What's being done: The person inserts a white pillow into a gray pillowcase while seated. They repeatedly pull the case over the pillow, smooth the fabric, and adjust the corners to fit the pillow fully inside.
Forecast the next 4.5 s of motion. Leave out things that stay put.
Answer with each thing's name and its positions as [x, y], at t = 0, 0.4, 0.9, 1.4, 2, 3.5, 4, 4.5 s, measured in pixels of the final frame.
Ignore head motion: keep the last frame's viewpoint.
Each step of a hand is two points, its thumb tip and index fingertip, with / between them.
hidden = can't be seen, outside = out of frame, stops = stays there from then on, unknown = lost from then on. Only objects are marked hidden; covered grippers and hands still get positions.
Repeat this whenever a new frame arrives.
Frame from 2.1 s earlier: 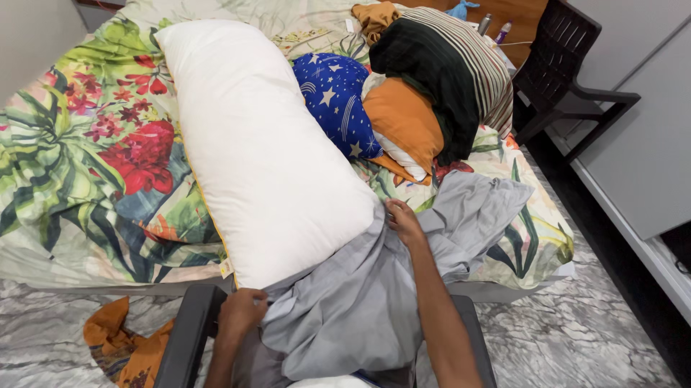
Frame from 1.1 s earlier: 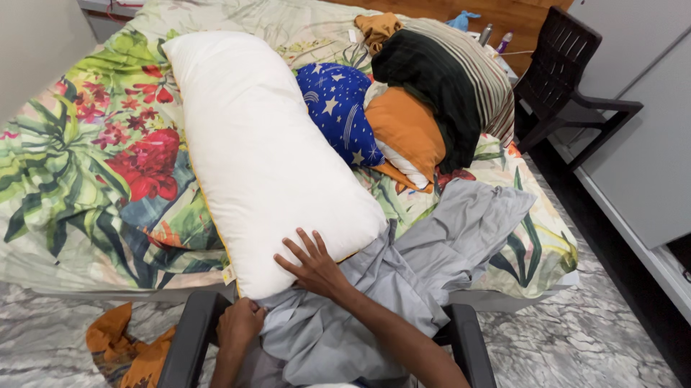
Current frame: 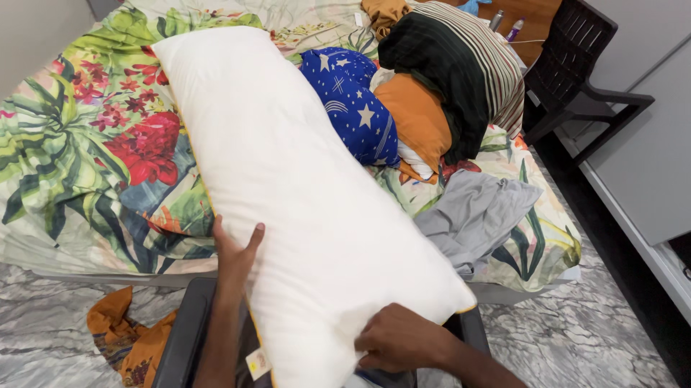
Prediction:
long white pillow: [294, 194] [289, 193] [289, 193] [289, 193] [289, 193] [291, 197] [282, 196] [263, 174]
gray pillowcase: [466, 221] [466, 221] [466, 221] [466, 221] [466, 221] [472, 225] [542, 150] [378, 216]
left hand: [264, 224]/[217, 211] [308, 208]/[294, 188] [287, 213]/[251, 199] [333, 222]/[317, 193] [337, 222]/[319, 190] [352, 320]/[375, 293] [406, 310]/[390, 230] [322, 137]/[326, 131]
right hand: [372, 361]/[370, 346] [307, 239]/[306, 204] [382, 210]/[397, 194] [318, 212]/[328, 187] [304, 219]/[307, 194] [442, 224]/[433, 213] [661, 67]/[679, 44] [338, 293]/[337, 278]

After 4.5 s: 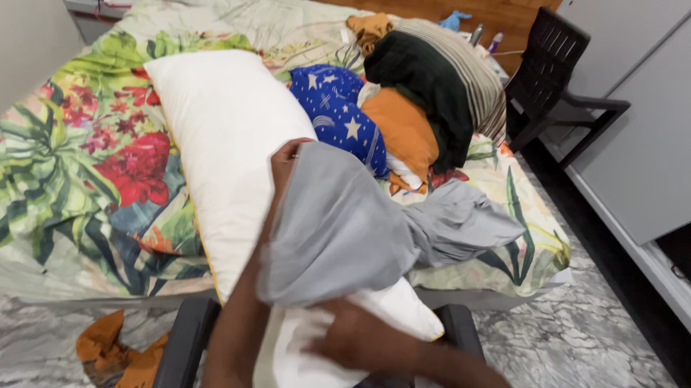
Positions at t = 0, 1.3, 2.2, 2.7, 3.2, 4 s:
gray pillowcase: [362, 226] [309, 178] [345, 189] [315, 174] [325, 248] [301, 260]
left hand: [308, 151]/[312, 145] [189, 90]/[188, 73] [249, 209]/[250, 183] [58, 51]/[52, 24] [172, 134]/[175, 131] [260, 219]/[236, 197]
right hand: [326, 304]/[325, 289] [386, 194]/[382, 189] [484, 167]/[486, 160] [658, 167]/[639, 173] [474, 162]/[477, 162] [356, 221]/[362, 221]

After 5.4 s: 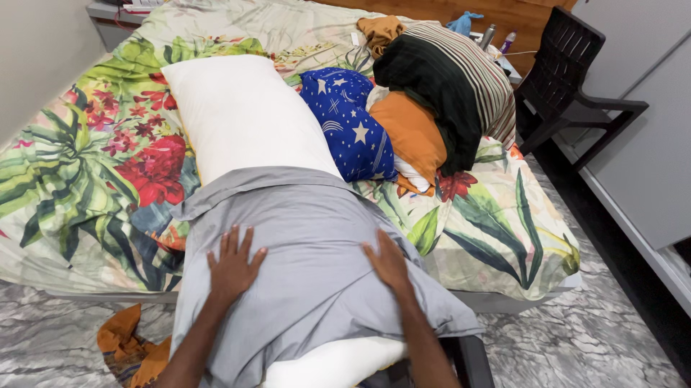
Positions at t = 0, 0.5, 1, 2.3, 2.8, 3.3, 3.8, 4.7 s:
gray pillowcase: [308, 264] [304, 259] [302, 244] [310, 280] stops
left hand: [265, 252]/[249, 228] [274, 300]/[285, 287] [302, 331]/[293, 290] [292, 375]/[304, 365] [310, 239]/[302, 217] [261, 173]/[233, 157] [312, 210]/[300, 191] [306, 233]/[289, 208]
right hand: [362, 244]/[379, 226] [358, 328]/[356, 317] [356, 320]/[357, 286] [393, 381]/[388, 367] [296, 287]/[307, 251] [359, 272]/[381, 250] [320, 242]/[336, 213] [341, 233]/[359, 214]

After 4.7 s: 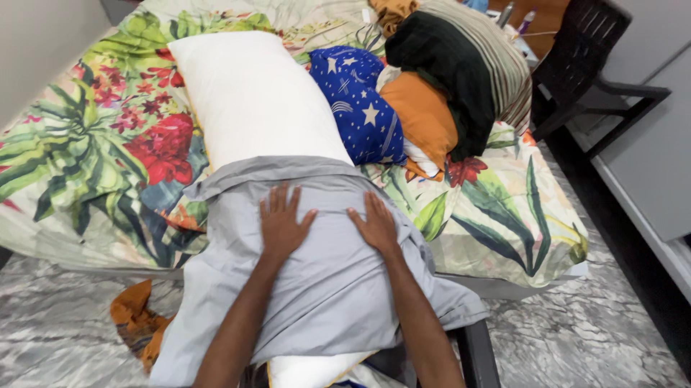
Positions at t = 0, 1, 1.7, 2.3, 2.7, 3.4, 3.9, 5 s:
gray pillowcase: [318, 259] [303, 259] [310, 260] [327, 250] [315, 240] [299, 213] [336, 215] [320, 272]
left hand: [315, 211]/[298, 185] [185, 166]/[187, 172] [278, 188]/[257, 160] [284, 139]/[284, 139] [198, 111]/[196, 108] [74, 101]/[72, 82] [92, 75]/[85, 66] [305, 205]/[287, 182]
right hand: [350, 212]/[369, 194] [354, 265]/[361, 236] [403, 220]/[403, 209] [453, 175]/[455, 177] [451, 166]/[451, 172] [586, 197]/[574, 195] outside/[676, 127] [337, 209]/[355, 186]

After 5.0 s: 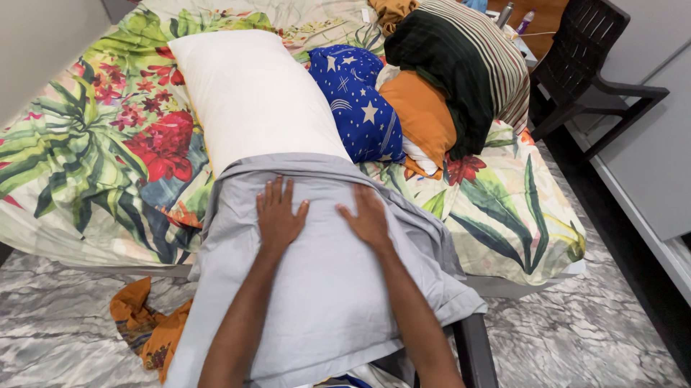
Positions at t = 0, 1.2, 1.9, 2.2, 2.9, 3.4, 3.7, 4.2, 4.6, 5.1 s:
gray pillowcase: [324, 269] [324, 269] [324, 269] [324, 269] [324, 269] [316, 270] [319, 265] [316, 265] [368, 227] [325, 247]
left hand: [306, 203]/[289, 180] [322, 220]/[310, 194] [333, 254]/[322, 225] [299, 258]/[270, 234] [289, 269]/[258, 245] [240, 282]/[207, 268] [218, 270]/[211, 267] [211, 257]/[209, 257] [350, 251]/[352, 251] [295, 248]/[268, 231]
right hand: [338, 206]/[356, 183] [331, 215]/[345, 192] [327, 253]/[339, 225] [380, 250]/[398, 232] [408, 260]/[415, 254] [403, 261]/[409, 259] [403, 246]/[412, 240] [381, 199]/[383, 189] [597, 174]/[588, 178] [429, 203]/[433, 186]

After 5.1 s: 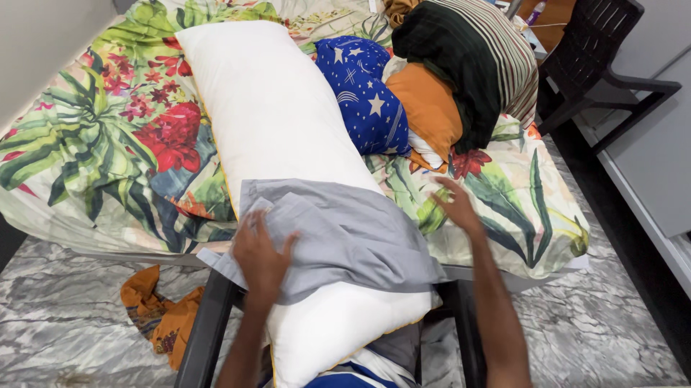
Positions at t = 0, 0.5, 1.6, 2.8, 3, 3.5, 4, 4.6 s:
long white pillow: [292, 170] [292, 170] [292, 170] [292, 170] [292, 170] [292, 170] [292, 170] [300, 183]
gray pillowcase: [329, 237] [331, 239] [360, 266] [395, 262] [372, 268] [367, 269] [366, 305] [360, 301]
left hand: [300, 238]/[274, 221] [320, 271]/[325, 251] [302, 239]/[304, 215] [297, 262]/[309, 263] [298, 241]/[292, 246] [297, 255]/[300, 241] [293, 326]/[315, 302] [258, 194]/[251, 211]
right hand: [432, 195]/[436, 179] [338, 277]/[330, 224] [469, 258]/[465, 267] [494, 191]/[491, 173] [408, 231]/[408, 202] [408, 283]/[413, 253] [413, 302]/[414, 300] [383, 264]/[401, 239]

